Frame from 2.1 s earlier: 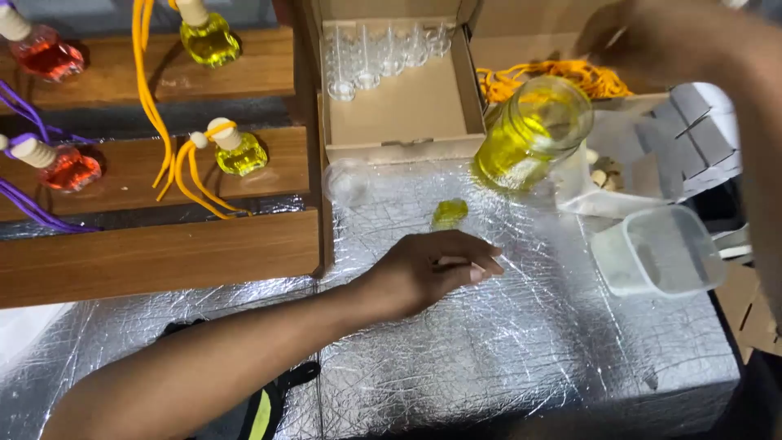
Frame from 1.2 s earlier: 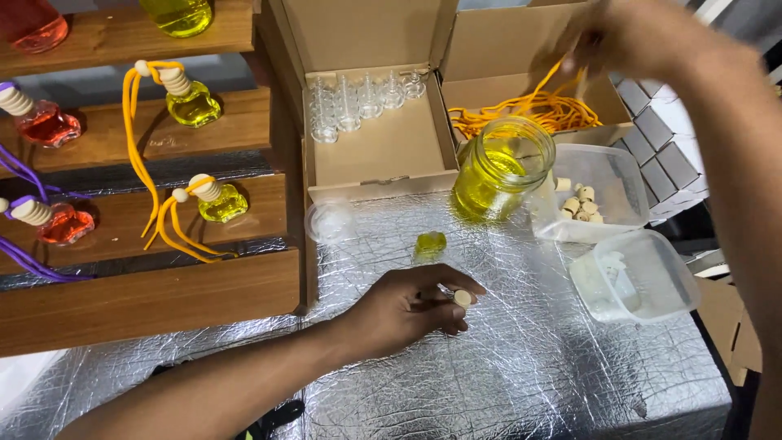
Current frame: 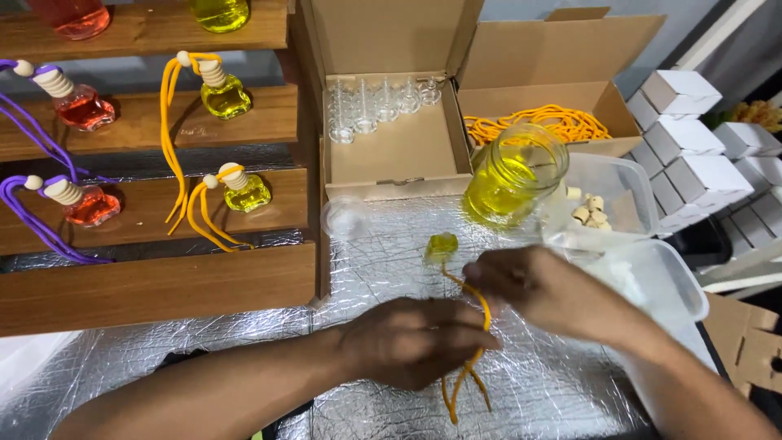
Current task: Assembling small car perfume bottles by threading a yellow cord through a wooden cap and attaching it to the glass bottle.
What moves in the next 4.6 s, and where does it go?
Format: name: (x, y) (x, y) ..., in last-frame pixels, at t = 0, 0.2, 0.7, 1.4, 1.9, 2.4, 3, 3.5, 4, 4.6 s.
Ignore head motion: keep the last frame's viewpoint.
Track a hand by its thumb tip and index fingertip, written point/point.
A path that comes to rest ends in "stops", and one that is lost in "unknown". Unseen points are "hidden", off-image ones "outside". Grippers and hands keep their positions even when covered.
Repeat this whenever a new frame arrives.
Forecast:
yellow-orange cord: (477, 354) (489, 348) (487, 354) (484, 346) (482, 346) (482, 346) (481, 344) (481, 343) (477, 334) (475, 333)
left hand: (470, 351)/(494, 343) (472, 359)/(495, 359) (479, 359)/(496, 352) (453, 266)/(452, 239) (443, 255)/(447, 234) (443, 258)/(449, 237) (457, 279)/(452, 251) (454, 277)/(437, 249) (441, 258)/(437, 244) (430, 251)/(429, 252)
right hand: (473, 276)/(483, 306) (458, 297)/(457, 314) (491, 238)/(482, 267) (485, 258)/(476, 267) (471, 273)/(464, 280) (470, 273)/(464, 279) (465, 267)/(458, 273) (461, 258)/(457, 251) (465, 260)/(467, 251) (462, 264)/(460, 252)

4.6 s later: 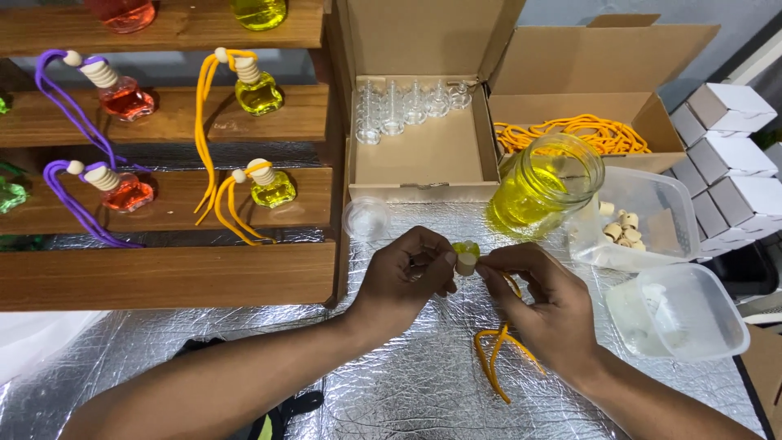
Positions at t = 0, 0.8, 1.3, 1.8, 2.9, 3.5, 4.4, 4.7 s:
ribbed wooden bottle cap: (466, 263) (477, 266) (479, 266) (504, 246) (480, 266) (495, 253) (492, 256) (497, 251)
yellow-orange cord: (495, 347) (489, 341) (489, 337) (503, 314) (507, 275) (471, 270) (448, 293) (466, 267)
left hand: (452, 259)/(451, 259) (438, 251)/(439, 254) (459, 264)/(465, 257) (458, 275)/(487, 245) (464, 270)/(466, 258) (451, 311)/(477, 255) (463, 280)/(476, 254) (462, 285)/(481, 248)
right hand: (485, 275)/(484, 262) (477, 284)/(476, 256) (478, 279)/(478, 255) (501, 257)/(500, 234) (481, 280)/(477, 256) (493, 270)/(493, 241) (492, 270)/(494, 248) (494, 266)/(501, 238)

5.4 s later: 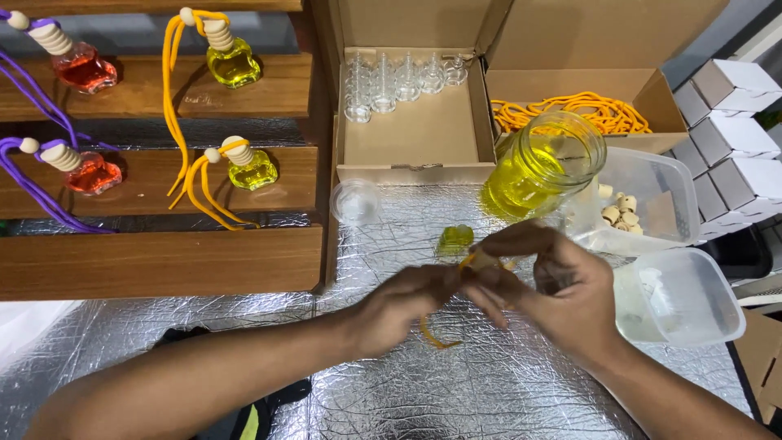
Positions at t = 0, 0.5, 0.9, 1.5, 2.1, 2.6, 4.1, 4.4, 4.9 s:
ribbed wooden bottle cap: (484, 260) (475, 270) (470, 277) (506, 225) (468, 248) (475, 245) (503, 223) stops
yellow-orange cord: (468, 262) (457, 269) (459, 303) (481, 276) (479, 295) (482, 290) (485, 262) (480, 277) (486, 291)
left hand: (453, 289)/(487, 296) (442, 263)/(477, 250) (460, 287)/(502, 291) (478, 347)/(493, 364) (452, 250)/(454, 243) (449, 251)/(459, 240) (474, 305)/(485, 334) (475, 312)/(481, 351) (479, 379)/(487, 397)
right hand: (481, 280)/(493, 256) (478, 286)/(487, 268) (473, 296)/(479, 271) (506, 240)/(521, 229) (471, 261)/(475, 238) (478, 257)/(477, 235) (503, 238)/(510, 216) (497, 240)/(502, 216) (501, 233)/(503, 215)

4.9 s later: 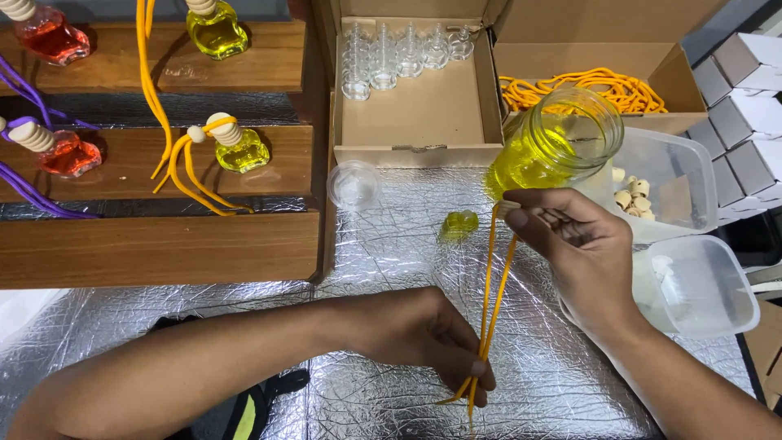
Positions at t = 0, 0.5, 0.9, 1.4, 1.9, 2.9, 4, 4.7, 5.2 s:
ribbed wooden bottle cap: (507, 210) (501, 210) (500, 207) (499, 211) (477, 233) (478, 229) (499, 209) (495, 204) (496, 202)
yellow-orange cord: (492, 281) (488, 287) (488, 288) (470, 275) (487, 285) (485, 280) (488, 276) (486, 288) (481, 284)
left hand: (484, 374)/(491, 390) (478, 402)/(465, 417) (481, 391)/(466, 409) (494, 327)/(494, 361) (454, 236)/(459, 226) (448, 229)/(461, 221) (492, 327)/(487, 342) (483, 394)/(471, 404) (475, 393)/(459, 402)
right hand: (509, 220)/(512, 201) (508, 219)/(505, 197) (503, 217)/(504, 199) (501, 217)/(504, 203) (482, 243)/(481, 230) (483, 241)/(484, 222) (500, 219)/(509, 207) (495, 212)/(503, 198) (496, 211)/(506, 199)

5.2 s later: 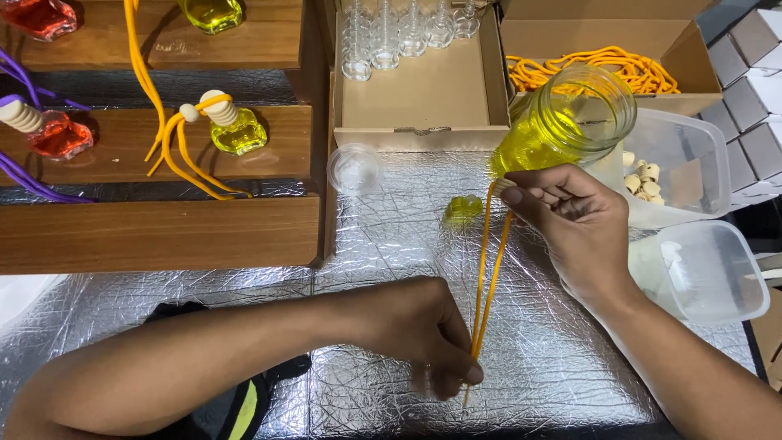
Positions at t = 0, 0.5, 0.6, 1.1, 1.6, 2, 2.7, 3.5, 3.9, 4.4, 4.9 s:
ribbed wooden bottle cap: (503, 187) (501, 188) (499, 191) (501, 188) (511, 180) (506, 178) (506, 181) (512, 178) (514, 178) (499, 187) (488, 199)
left hand: (481, 381)/(465, 390) (473, 381)/(453, 393) (471, 380)/(449, 393) (474, 382)/(453, 394) (483, 371)/(468, 385) (491, 374)/(477, 385) (484, 384)/(472, 390) (481, 375)/(467, 385) (480, 378)/(470, 383) (490, 337)/(494, 342) (456, 256)/(489, 243)
right hand: (504, 196)/(514, 184) (504, 197)/(511, 184) (503, 199)/(509, 187) (514, 195)/(511, 176) (517, 188)/(521, 168) (517, 184)/(516, 165) (515, 188)/(516, 170) (521, 184)/(521, 166) (524, 182)/(524, 165) (502, 197)/(510, 179) (488, 210)/(494, 191)

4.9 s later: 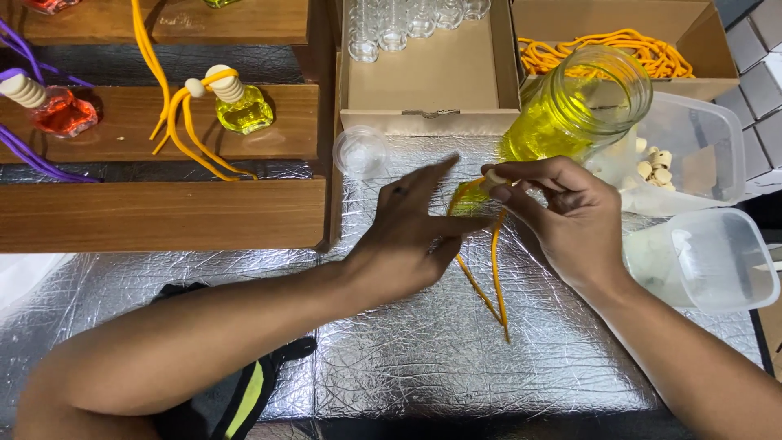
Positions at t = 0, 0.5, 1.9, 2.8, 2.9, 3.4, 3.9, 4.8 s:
ribbed wooden bottle cap: (495, 181) (495, 179) (491, 191) stops
small glass bottle of yellow perfume: (468, 198) (473, 197) (468, 211) (466, 207) (467, 207) (466, 211) (469, 208) (477, 214)
left hand: (461, 239)/(495, 225) (467, 221)/(477, 213) (477, 226)/(464, 213) (474, 223)/(461, 205) (474, 222)/(462, 200) (475, 230)/(471, 192) (471, 219)/(471, 190) (483, 236)/(487, 196)
right hand: (495, 192)/(502, 173) (497, 191)/(504, 171) (493, 209)/(502, 188) (498, 214)/(505, 192) (499, 215)/(505, 186) (492, 212)/(493, 185) (495, 207)/(495, 178) (495, 202)/(496, 179)

